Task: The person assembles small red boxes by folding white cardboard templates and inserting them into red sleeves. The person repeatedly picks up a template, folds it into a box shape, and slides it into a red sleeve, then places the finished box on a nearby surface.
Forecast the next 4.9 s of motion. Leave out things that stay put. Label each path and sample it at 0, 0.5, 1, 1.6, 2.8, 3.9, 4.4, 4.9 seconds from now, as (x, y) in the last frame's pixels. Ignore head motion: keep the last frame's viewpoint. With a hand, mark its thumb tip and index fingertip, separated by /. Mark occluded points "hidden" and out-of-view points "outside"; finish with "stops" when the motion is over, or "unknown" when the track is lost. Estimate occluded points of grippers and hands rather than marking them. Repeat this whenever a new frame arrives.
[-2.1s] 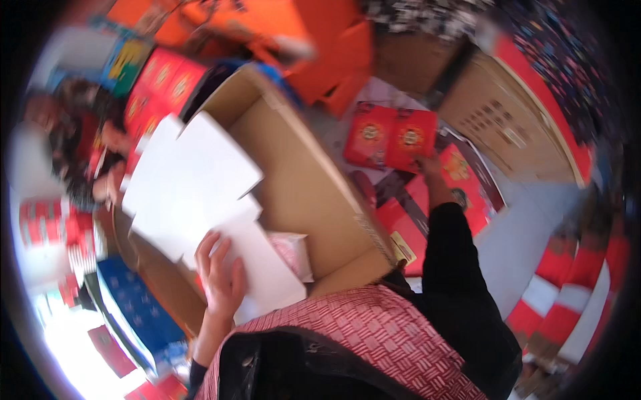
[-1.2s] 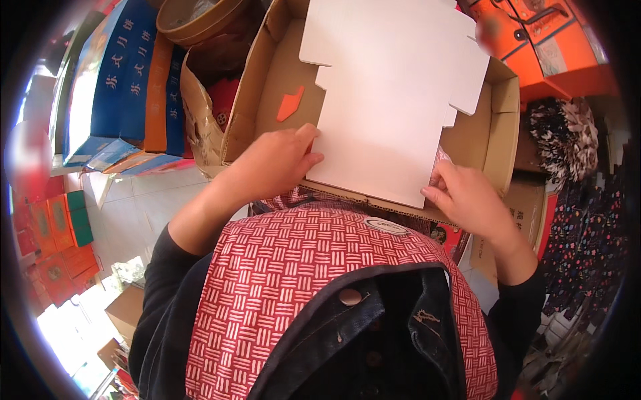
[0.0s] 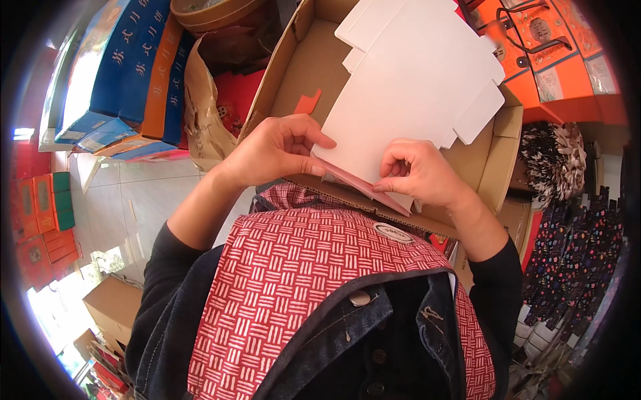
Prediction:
red and white cardboard box template: (411, 95) (416, 90) (427, 129) (381, 146) (391, 162) (369, 153) (363, 150) (388, 120)
left hand: (323, 171)/(333, 146) (343, 156)/(358, 121) (398, 100)/(408, 87) (350, 124)/(356, 122) (367, 144)/(354, 115) (349, 107)/(359, 112) (342, 99)/(351, 108) (348, 48)/(350, 60)
right hand: (380, 187)/(392, 178) (416, 183)/(423, 176) (475, 93)/(453, 82) (380, 75)/(365, 95) (380, 99)/(379, 117) (388, 117)/(373, 99) (379, 118)/(366, 101) (450, 157)/(428, 76)

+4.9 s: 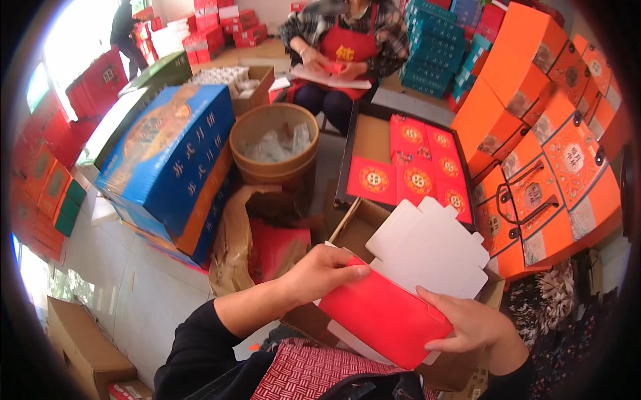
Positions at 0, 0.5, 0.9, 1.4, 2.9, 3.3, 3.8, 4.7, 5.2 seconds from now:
red and white cardboard box template: (386, 318) (419, 289) (415, 260) (376, 279) (367, 282) (368, 277) (369, 279) (375, 279) (377, 278)
left hand: (368, 271)/(368, 275) (438, 210)/(425, 200) (414, 349)/(408, 341) (383, 323)/(381, 310) (372, 324)/(370, 297) (375, 323)/(373, 299) (375, 324)/(375, 297) (378, 331)/(379, 306) (390, 336)/(392, 326)
right hand: (421, 346)/(418, 292) (450, 324)/(455, 288) (421, 305)/(429, 281) (385, 336)/(390, 304) (404, 313)/(396, 296) (398, 312)/(391, 294) (386, 323)/(399, 298) (409, 310)/(390, 297) (411, 313)/(389, 300)

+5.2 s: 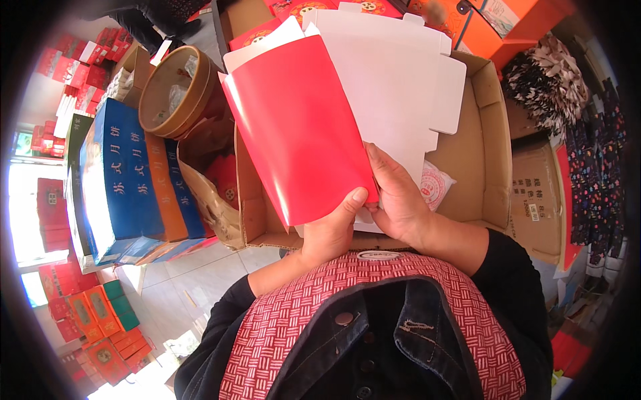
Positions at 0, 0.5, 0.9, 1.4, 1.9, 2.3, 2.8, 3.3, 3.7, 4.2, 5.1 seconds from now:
red and white cardboard box template: (298, 128) (335, 127) (357, 112) (361, 131) (366, 137) (368, 121) (360, 119) (359, 132) (364, 140) (374, 144) (367, 139)
left hand: (362, 189)/(360, 174) (372, 194)/(371, 176) (382, 204)/(403, 203) (344, 131)/(297, 87) (336, 113)/(304, 83) (332, 79)/(312, 56) (312, 56)/(323, 52) (301, 71)/(314, 58) (317, 82)/(326, 71) (332, 86)/(314, 73) (332, 88)/(318, 59)
right hand: (372, 145)/(341, 144) (352, 172)/(345, 147) (377, 151)/(374, 124) (382, 165)/(383, 134) (385, 125)/(402, 66) (401, 73)/(392, 43) (406, 53)/(381, 46) (409, 68)/(392, 40) (407, 72)/(402, 68) (362, 73)/(368, 76) (355, 75)/(341, 77)

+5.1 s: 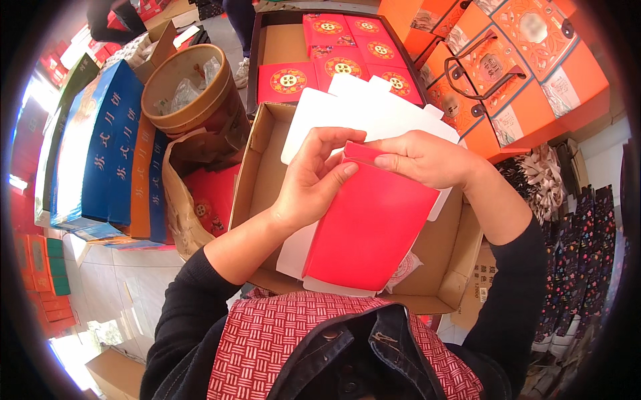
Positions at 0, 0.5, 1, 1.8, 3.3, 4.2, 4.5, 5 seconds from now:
red and white cardboard box template: (369, 220) (368, 222) (369, 218) (363, 218) (359, 221) (334, 201) (376, 123) (386, 136)
small white and pink packet: (405, 268) (405, 268) (405, 268) (405, 268) (405, 268) (405, 268) (389, 266) (553, 213)
left hand: (354, 167)/(352, 135) (357, 171)/(364, 148) (345, 160)/(351, 150) (354, 170)/(347, 152) (378, 168)/(374, 163) (313, 123)/(320, 128) (281, 100)/(299, 101) (303, 147)/(318, 142)
right hand: (378, 162)/(361, 155) (391, 168)/(378, 163) (420, 169)/(405, 157) (415, 160)/(403, 159) (397, 156)/(389, 158) (443, 164)/(431, 164) (376, 280)/(390, 260) (555, 231)/(554, 219)

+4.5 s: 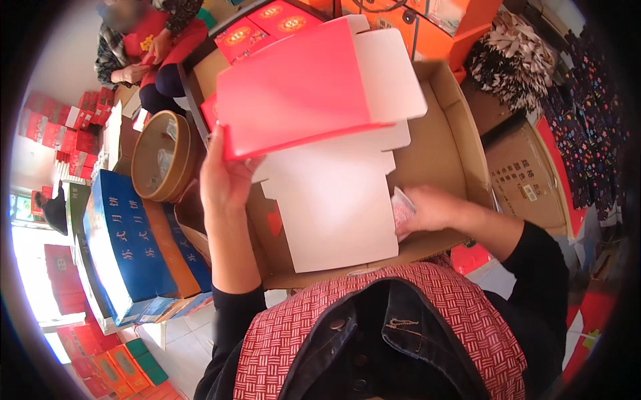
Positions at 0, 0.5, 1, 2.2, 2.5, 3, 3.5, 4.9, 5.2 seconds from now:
red and white cardboard box template: (306, 92) (320, 97) (319, 75) (348, 200) (349, 202) (351, 197) (349, 198) (355, 198) (358, 200)
small white and pink packet: (403, 212) (532, 66) hidden hidden hidden hidden hidden hidden hidden
left hand: (214, 129)/(230, 119) (252, 153)/(267, 140) (256, 159)/(277, 135) (298, 178)/(300, 158) (305, 175)/(310, 157) (324, 163)/(319, 147) (325, 159)/(315, 148) (332, 158)/(311, 133) (327, 160)/(319, 150)
right hand: (398, 232)/(406, 205) (548, 88)/(539, 74) unknown

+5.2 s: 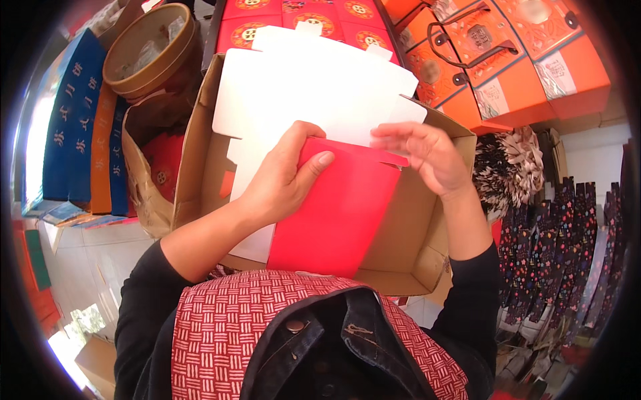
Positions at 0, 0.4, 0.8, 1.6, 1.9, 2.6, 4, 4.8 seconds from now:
white flat cardboard box template: (306, 100) (306, 100) (306, 100) (306, 100) (306, 100) (306, 100) (306, 100) (261, 183)
left hand: (328, 154)/(324, 139) (337, 163)/(327, 133) (340, 166)/(327, 127) (303, 135)/(324, 152) (301, 142)/(327, 151) (287, 118)/(313, 128) (276, 146)/(277, 145) (235, 241)/(230, 239)
right hand: (407, 133)/(382, 128) (390, 145)/(372, 145) (401, 159)/(378, 148) (403, 163)/(374, 153) (409, 166)/(384, 157) (372, 177)/(372, 162) (471, 193)/(471, 188) (359, 236)/(343, 229)

